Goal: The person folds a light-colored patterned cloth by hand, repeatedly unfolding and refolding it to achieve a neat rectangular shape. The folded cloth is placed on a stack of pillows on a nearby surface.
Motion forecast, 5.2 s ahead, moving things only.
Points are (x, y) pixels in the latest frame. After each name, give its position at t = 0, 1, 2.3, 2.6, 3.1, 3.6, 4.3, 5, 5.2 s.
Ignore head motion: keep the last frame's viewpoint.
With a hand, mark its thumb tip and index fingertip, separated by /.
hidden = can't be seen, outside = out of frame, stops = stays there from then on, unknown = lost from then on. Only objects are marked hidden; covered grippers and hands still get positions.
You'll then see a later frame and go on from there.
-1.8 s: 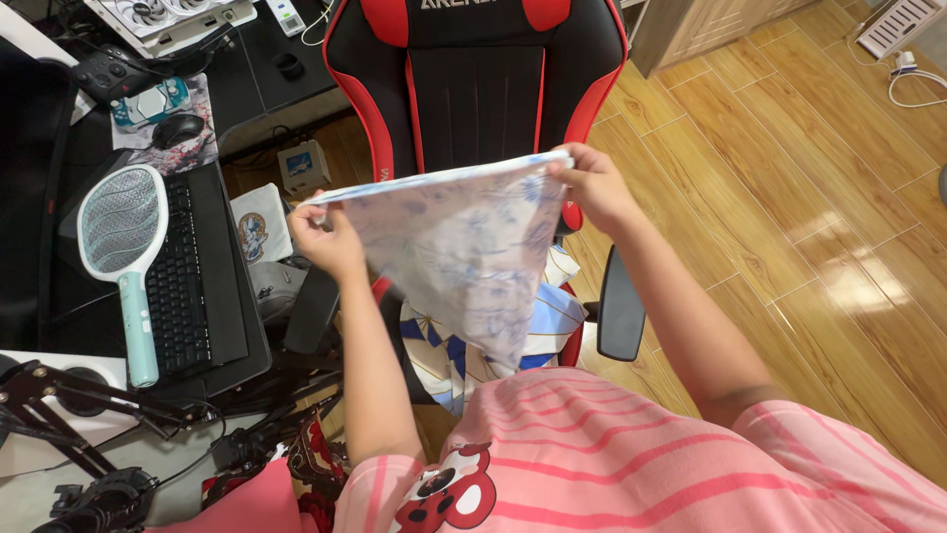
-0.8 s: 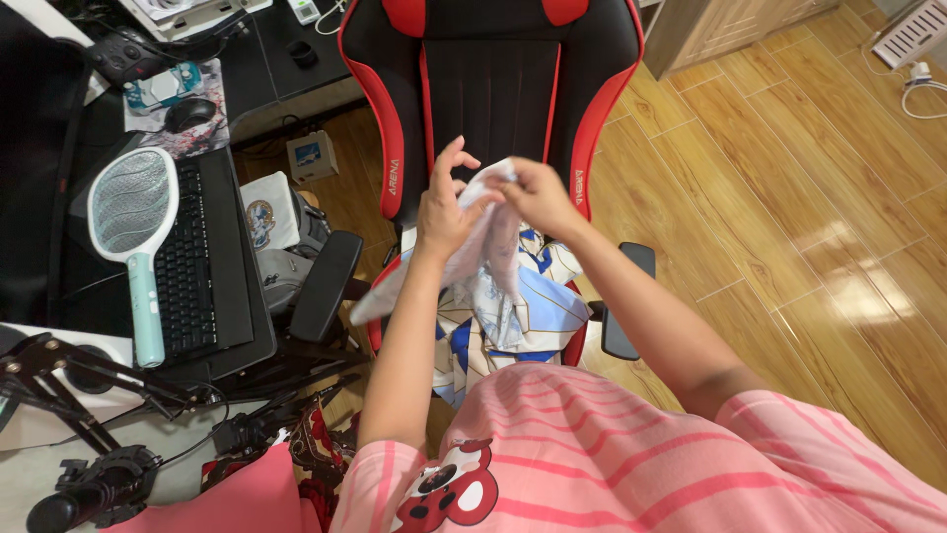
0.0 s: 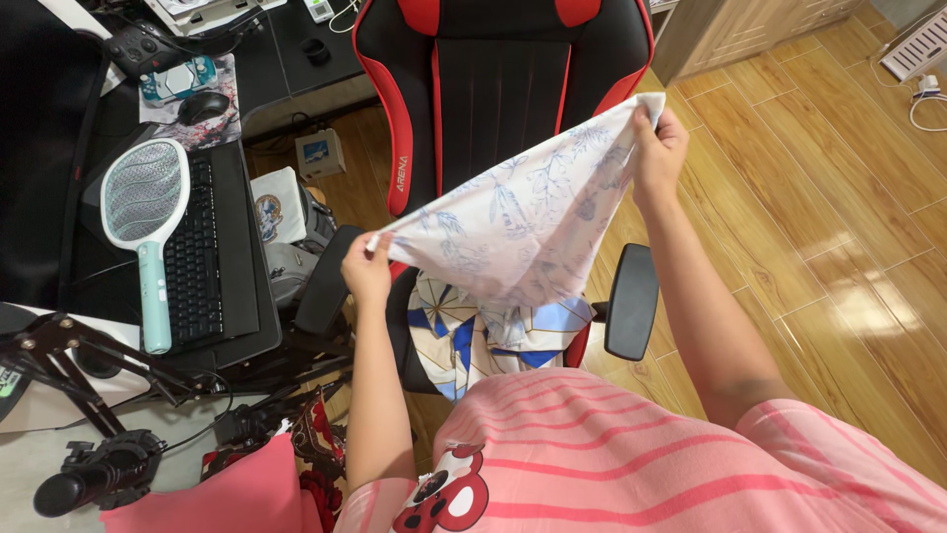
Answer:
white cloth with blue floral print: (525, 215) (503, 302) (492, 260) (498, 252) (512, 218) (476, 220) (489, 238) (521, 207) (521, 210)
left hand: (385, 233)/(380, 233) (326, 184)/(346, 193) (474, 160)/(486, 144) (483, 181)/(474, 168) (461, 231)/(436, 223) (408, 211)/(413, 206) (468, 215)/(481, 208) (458, 264)/(448, 248) (442, 254)/(439, 249)
right hand: (637, 112)/(630, 115) (677, 251)/(677, 258) (486, 183)/(494, 161) (502, 170)/(505, 177) (563, 148)/(560, 157) (538, 169)/(538, 171) (514, 177)/(519, 127) (534, 138)/(536, 130) (543, 131)/(544, 126)

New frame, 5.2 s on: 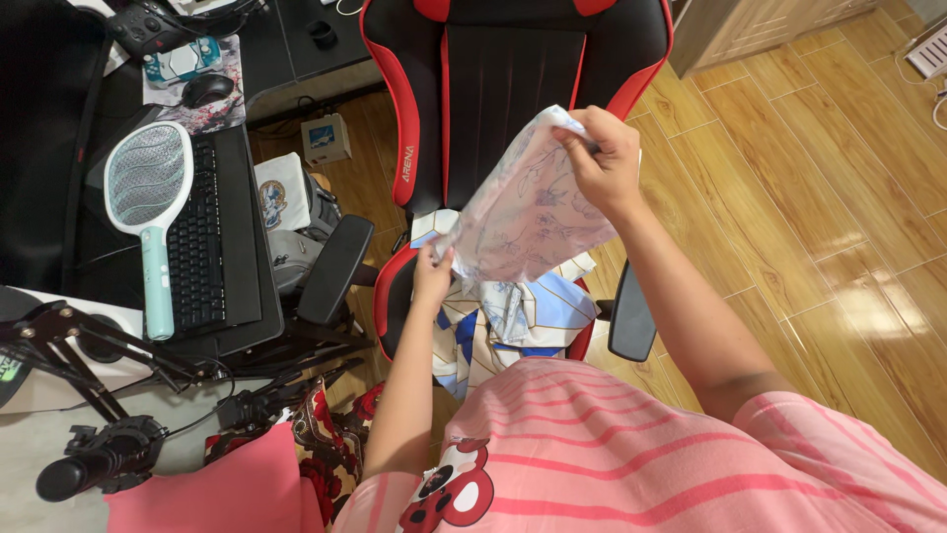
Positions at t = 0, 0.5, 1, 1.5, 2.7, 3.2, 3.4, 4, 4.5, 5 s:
white cloth with blue floral print: (530, 207) (528, 207) (513, 233) (495, 221) (537, 203) (534, 213) (534, 207) (541, 202) (527, 204) (537, 210)
left hand: (448, 249)/(445, 243) (410, 242)/(439, 225) (454, 253)/(412, 226) (458, 193)/(449, 189) (464, 264)/(460, 257) (491, 252)/(490, 240) (497, 235)/(510, 229) (520, 277)/(531, 258) (453, 269)/(453, 260) (492, 214)/(473, 180)
right hand: (555, 128)/(557, 124) (574, 126)/(575, 124) (524, 178)/(528, 166) (568, 217)/(571, 191) (607, 113)/(594, 110) (581, 116)/(573, 121) (580, 117)/(573, 120) (599, 101)/(593, 102) (613, 116)/(610, 117) (553, 155)/(544, 157)

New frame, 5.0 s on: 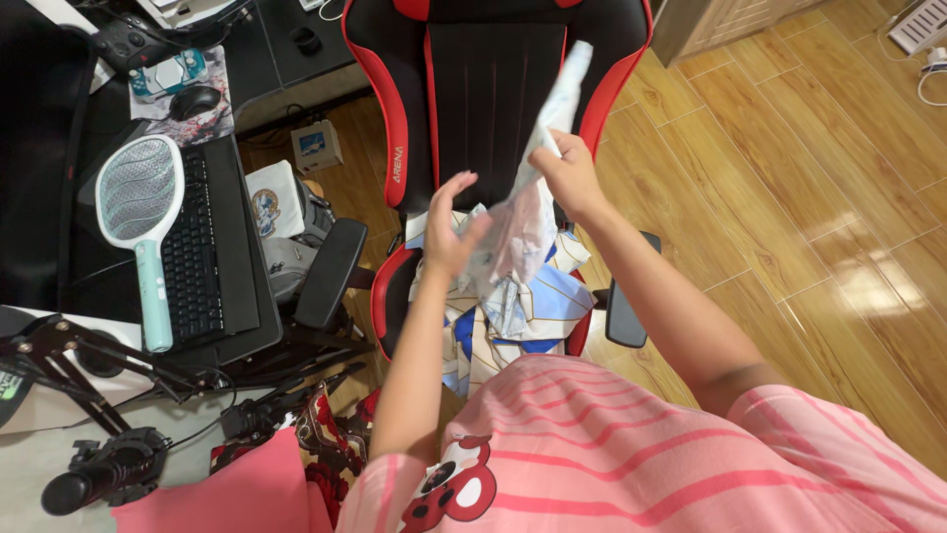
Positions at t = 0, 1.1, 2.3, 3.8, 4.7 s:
white cloth with blue floral print: (525, 207) (488, 227) (477, 227) (478, 222) (499, 218)
left hand: (481, 215)/(460, 181) (443, 243)/(427, 207) (455, 215)/(461, 215) (432, 237)/(428, 223) (349, 271)/(363, 257)
right hand: (537, 153)/(529, 155) (523, 188)/(514, 171) (498, 232)/(497, 191) (518, 150)/(521, 145) (629, 120)/(640, 121)

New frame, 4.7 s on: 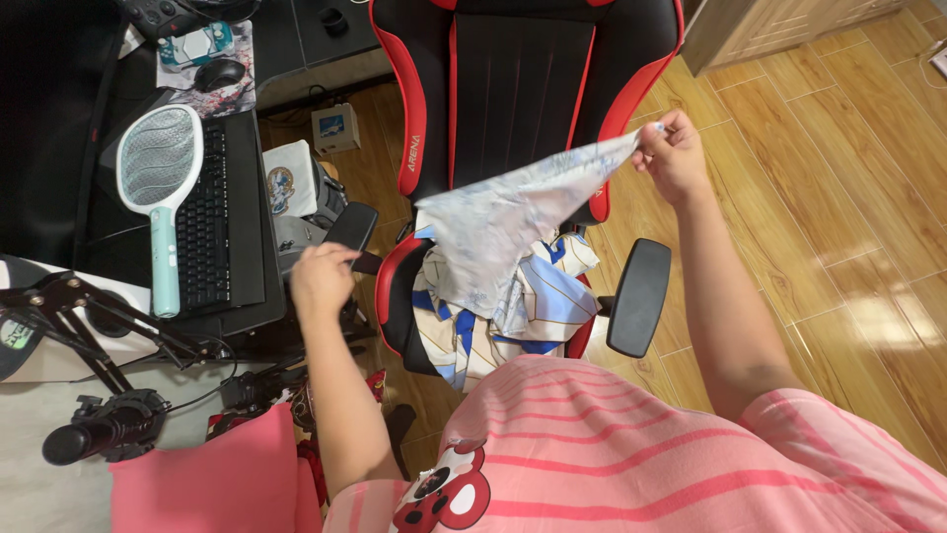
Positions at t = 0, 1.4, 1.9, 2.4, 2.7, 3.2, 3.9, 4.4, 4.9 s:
white cloth with blue floral print: (503, 219) (477, 221) (488, 204) (492, 183) (496, 194) (543, 175) (466, 213) (451, 218) (480, 216)
left hand: (347, 261)/(362, 249) (341, 216)/(339, 210) (343, 219)/(322, 217) (321, 186)/(318, 187) (453, 158)/(451, 135) (482, 220)/(498, 210) (424, 182)/(413, 176) (451, 201)/(445, 200) (401, 206)/(368, 213)
right hand: (641, 130)/(652, 132) (610, 187)/(600, 175) (670, 136)/(672, 150) (634, 109)/(651, 84) (522, 185)/(518, 124) (619, 44)/(627, 45) (549, 229)/(532, 214) (477, 247)/(490, 228) (566, 173)/(565, 165)

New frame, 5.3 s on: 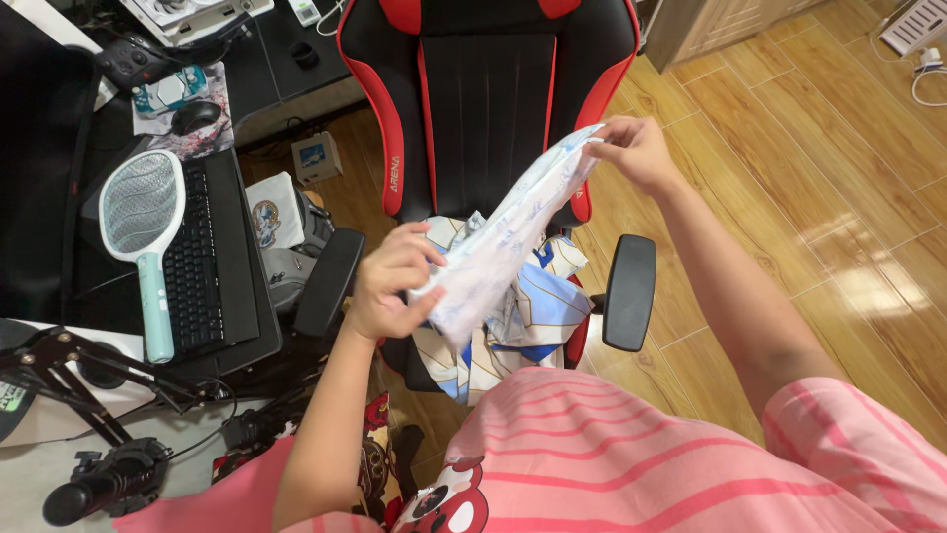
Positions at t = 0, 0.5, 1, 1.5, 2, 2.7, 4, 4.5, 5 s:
white cloth with blue floral print: (506, 240) (500, 270) (498, 210) (488, 232) (434, 219) (423, 219) (435, 231) (434, 224) (453, 283)
left hand: (439, 288)/(411, 295) (412, 263)/(387, 269) (364, 223)/(346, 226) (478, 178)/(466, 160) (406, 133)/(397, 144) (368, 108)/(363, 123) (270, 237)/(266, 234) (258, 261)/(257, 256) (320, 180)/(329, 159)
right hand: (590, 151)/(592, 149) (607, 163)/(609, 165) (598, 149)/(601, 150) (502, 196)/(502, 190) (503, 289)/(496, 279) (497, 287)/(498, 266) (573, 153)/(569, 150) (589, 131)/(581, 130) (540, 202)/(534, 189)

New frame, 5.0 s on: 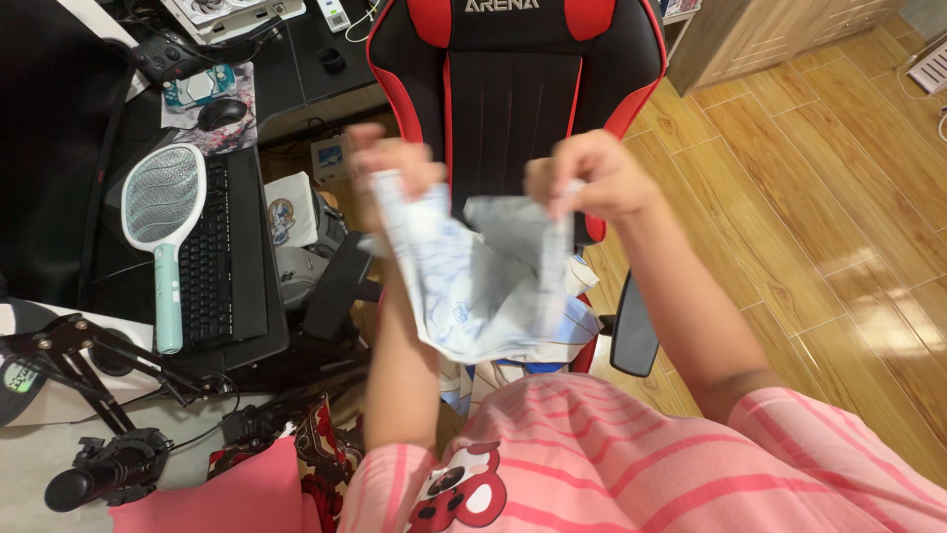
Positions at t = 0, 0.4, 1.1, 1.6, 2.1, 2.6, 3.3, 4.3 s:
white cloth with blue floral print: (481, 281) (503, 283) (491, 226) (483, 251) (530, 255) (504, 218) (498, 261) (512, 230)
left hand: (363, 173)/(373, 153) (474, 159)/(483, 146) (454, 264)/(430, 194) (447, 193)/(419, 167) (476, 272)/(464, 238) (386, 230)/(374, 222) (506, 241)/(488, 211) (449, 196)/(453, 192)
right hand: (573, 209)/(568, 196) (494, 209)/(498, 181) (541, 144)/(553, 152) (546, 204)/(534, 161) (538, 178)/(536, 166) (595, 154)/(590, 158) (517, 217)/(516, 204) (570, 195)/(589, 187)

